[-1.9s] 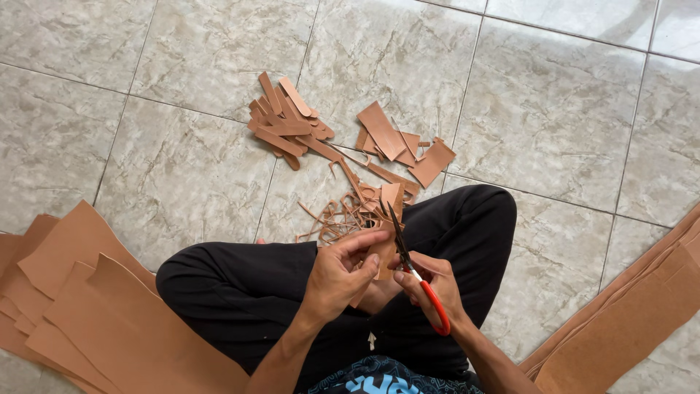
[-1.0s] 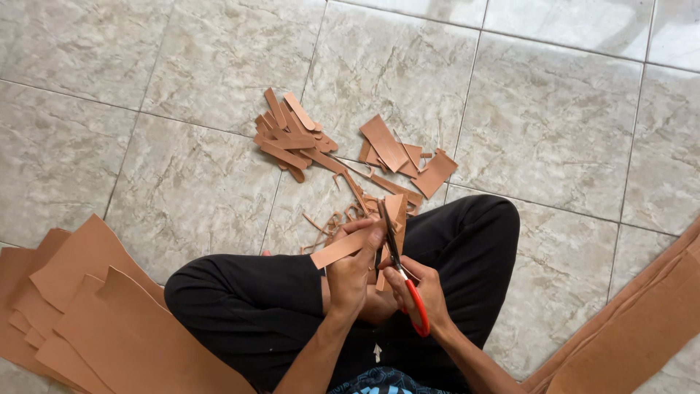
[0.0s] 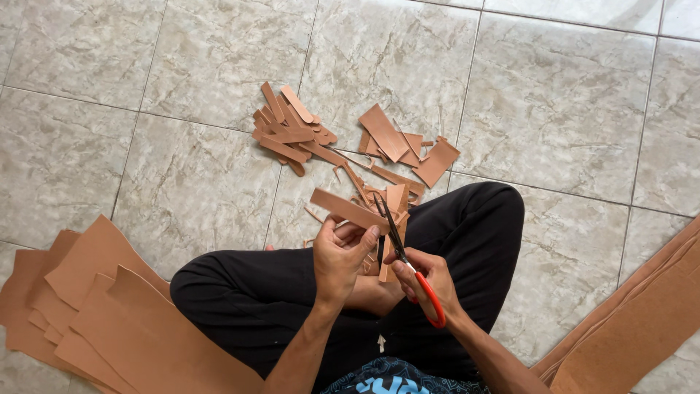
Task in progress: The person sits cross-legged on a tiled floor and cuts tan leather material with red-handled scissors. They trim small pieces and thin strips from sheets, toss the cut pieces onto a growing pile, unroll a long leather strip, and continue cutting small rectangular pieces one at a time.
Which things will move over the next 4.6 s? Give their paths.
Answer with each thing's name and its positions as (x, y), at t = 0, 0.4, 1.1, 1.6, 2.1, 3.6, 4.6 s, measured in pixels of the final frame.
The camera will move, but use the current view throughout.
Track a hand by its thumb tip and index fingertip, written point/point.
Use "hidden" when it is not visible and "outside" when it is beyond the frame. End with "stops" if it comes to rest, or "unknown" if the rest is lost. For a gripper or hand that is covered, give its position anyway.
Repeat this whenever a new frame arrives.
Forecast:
red-handled scissors: (409, 266) (400, 270) (396, 268) (400, 269) (414, 268) (472, 271) (425, 291)
tan leather strip: (349, 211) (349, 206) (358, 211) (377, 234) (396, 245) hidden hidden
rectangular tan leather piece: (384, 132) (384, 132) (384, 132) (384, 132) (384, 132) (396, 166) (375, 202)
left hand: (375, 230)/(361, 212) (367, 233)/(357, 213) (368, 238)/(361, 215) (374, 233)/(368, 211) (393, 245)/(386, 221) (424, 174)/(422, 168) (406, 258)/(399, 239)
right hand: (394, 262)/(386, 264) (385, 267)/(380, 270) (380, 264)/(376, 266) (383, 268)/(378, 264) (403, 267)/(400, 278) (464, 265)/(454, 271) (418, 291)/(411, 285)

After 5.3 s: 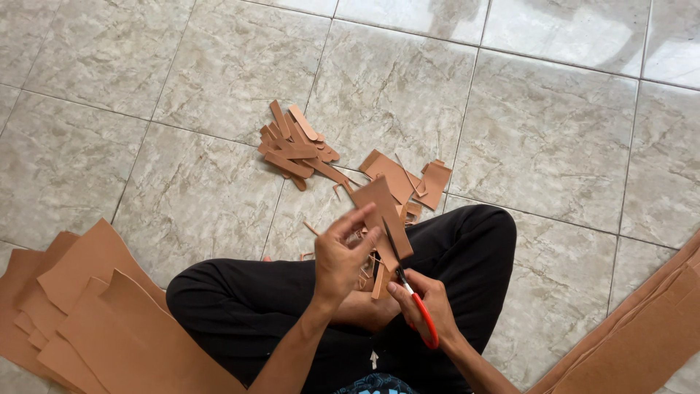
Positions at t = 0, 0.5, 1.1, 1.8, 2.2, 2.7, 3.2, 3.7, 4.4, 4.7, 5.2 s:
red-handled scissors: (407, 287) (405, 286) (414, 281) (395, 275) (392, 270) (396, 268) (399, 264) (400, 271) (403, 259) (401, 258) (401, 264)
rectangular tan leather piece: (380, 222) (378, 230) (378, 257) (341, 190) (345, 188) (349, 187) (369, 211) (373, 227) (375, 252) (375, 252) (359, 258)
left hand: (380, 230)/(373, 203) (375, 229)/(369, 207) (377, 242)/(377, 225) (345, 212)/(342, 201) (357, 217)/(348, 195) (361, 217)/(353, 195) (372, 221)/(368, 197) (368, 215)/(363, 196) (376, 236)/(376, 218) (376, 236)/(376, 216) (368, 239)/(371, 220)
right hand: (390, 283)/(388, 289) (389, 285)/(391, 297) (400, 274)/(398, 290) (381, 272)/(376, 277) (373, 271)/(371, 259) (377, 263)/(381, 275) (378, 260)/(381, 270) (384, 268)/(384, 275) (387, 261)/(383, 251) (386, 259)/(382, 249) (382, 262)/(377, 258)

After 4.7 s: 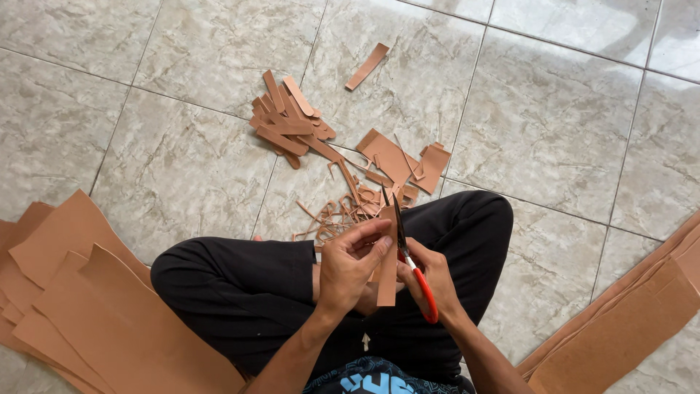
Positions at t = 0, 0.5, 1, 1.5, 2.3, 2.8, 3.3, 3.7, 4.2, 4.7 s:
red-handled scissors: (409, 262) (410, 268) (408, 275) (400, 262) (399, 265) (395, 269) (398, 266) (399, 264) (395, 261) (394, 258)
rectangular tan leather piece: (387, 257) (373, 263) (356, 246) (344, 245) (338, 227) (337, 213) (346, 197) (350, 196) (348, 196) (360, 207)
left hand: (389, 241)/(388, 221) (381, 244)/(383, 224) (365, 247)/(377, 234) (381, 231)/(377, 222) (375, 234)/(360, 212) (365, 234)/(350, 214) (363, 222)/(358, 203) (361, 219)/(357, 199) (356, 207)/(348, 184) (366, 218)/(359, 194)
right hand: (395, 262)/(390, 252) (392, 265)/(385, 260) (393, 274)/(388, 274) (384, 257)/(377, 249) (385, 259)/(376, 257) (379, 265)/(373, 265) (381, 264)/(376, 262) (383, 260)/(379, 259) (379, 258)/(376, 262) (378, 253)/(375, 262)

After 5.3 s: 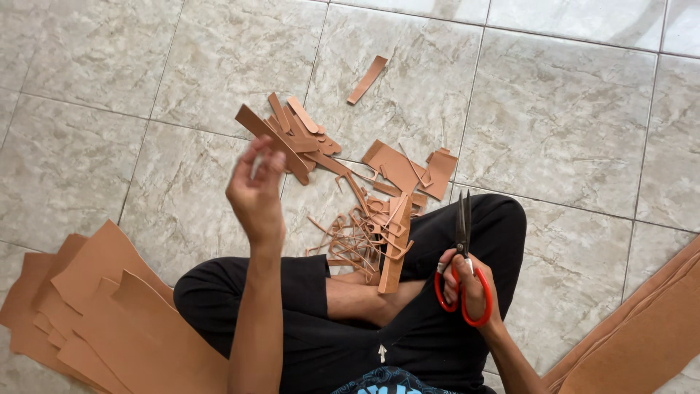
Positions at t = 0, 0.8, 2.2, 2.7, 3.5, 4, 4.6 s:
red-handled scissors: (465, 266) (465, 222) (405, 300) (415, 297) (425, 299) (428, 294) (431, 293)
tapered tan leather strip: (367, 80) (407, 40) (360, 222) (366, 220) (392, 245) (409, 273) (417, 297)
left hand: (281, 156)/(265, 139) (417, 41)/(404, 20) (367, 246)/(356, 216) (377, 243)/(366, 214) (395, 254)/(387, 225) (405, 260)/(398, 234) (411, 272)/(409, 247)
right hand: (459, 255)/(440, 263) (452, 213)/(445, 219) (387, 304)/(384, 291) (398, 295)/(397, 300) (406, 293)/(404, 304) (415, 294)/(408, 296) (414, 292)/(407, 284)

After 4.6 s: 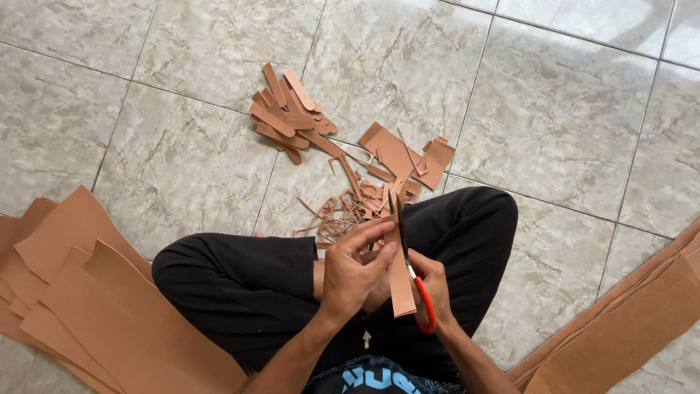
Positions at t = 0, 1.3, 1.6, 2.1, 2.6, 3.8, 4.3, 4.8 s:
red-handled scissors: (410, 268) (418, 281) (413, 276) (397, 262) (397, 265) (399, 273) stops
tapered tan leather strip: (398, 267) (360, 274) (362, 269) (341, 251) (338, 238) (347, 202) (355, 198) (371, 209)
left hand: (394, 246)/(394, 223) (379, 257)/(393, 238) (363, 236)/(372, 210) (378, 232)/(374, 222) (373, 235)/(363, 216) (367, 233)/(363, 216) (367, 230)/(359, 203) (379, 242)/(375, 214)
right hand: (395, 266)/(389, 259) (399, 280)/(397, 275) (397, 274)/(393, 273) (380, 255)/(377, 251) (381, 260)/(374, 255) (383, 269)/(377, 268) (385, 270)/(379, 269) (388, 267)/(383, 269)

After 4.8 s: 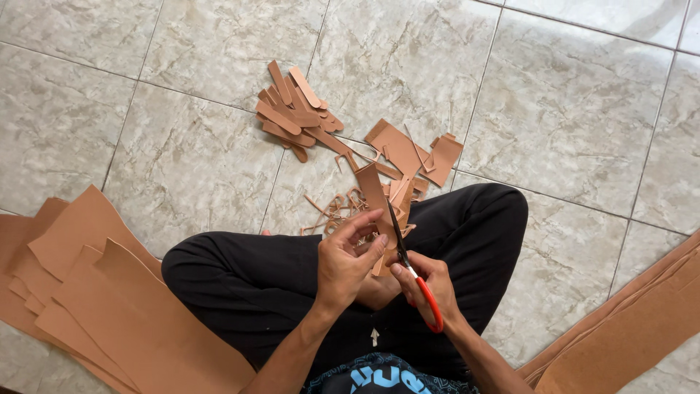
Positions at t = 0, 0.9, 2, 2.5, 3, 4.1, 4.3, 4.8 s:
red-handled scissors: (410, 270) (413, 269) (445, 251) (464, 243) (467, 235) (454, 231) (457, 233) (479, 253)
tapered tan leather strip: (376, 206) (389, 234) (280, 120) hidden hidden hidden hidden hidden
narrow tan leather strip: (329, 141) (329, 141) (329, 141) (363, 140) (377, 152) (270, 95) stops
bunch of leather scraps and trimmings: (362, 208) (362, 208) (362, 208) (362, 208) (362, 208) (430, 178) (435, 175) (487, 161)
left hand: (385, 240)/(381, 211) (392, 232)/(386, 204) (271, 104)/(259, 81) (414, 147)/(401, 128) (387, 142)/(388, 130) (397, 216)/(432, 186) (419, 194)/(455, 179) (474, 169)/(502, 132)
right hand: (394, 266)/(389, 267) (399, 263)/(396, 275) (442, 245)/(426, 234) (461, 235)/(441, 226) (463, 231)/(445, 222) (446, 227)/(434, 219) (448, 230)/(437, 221) (478, 245)/(456, 234)

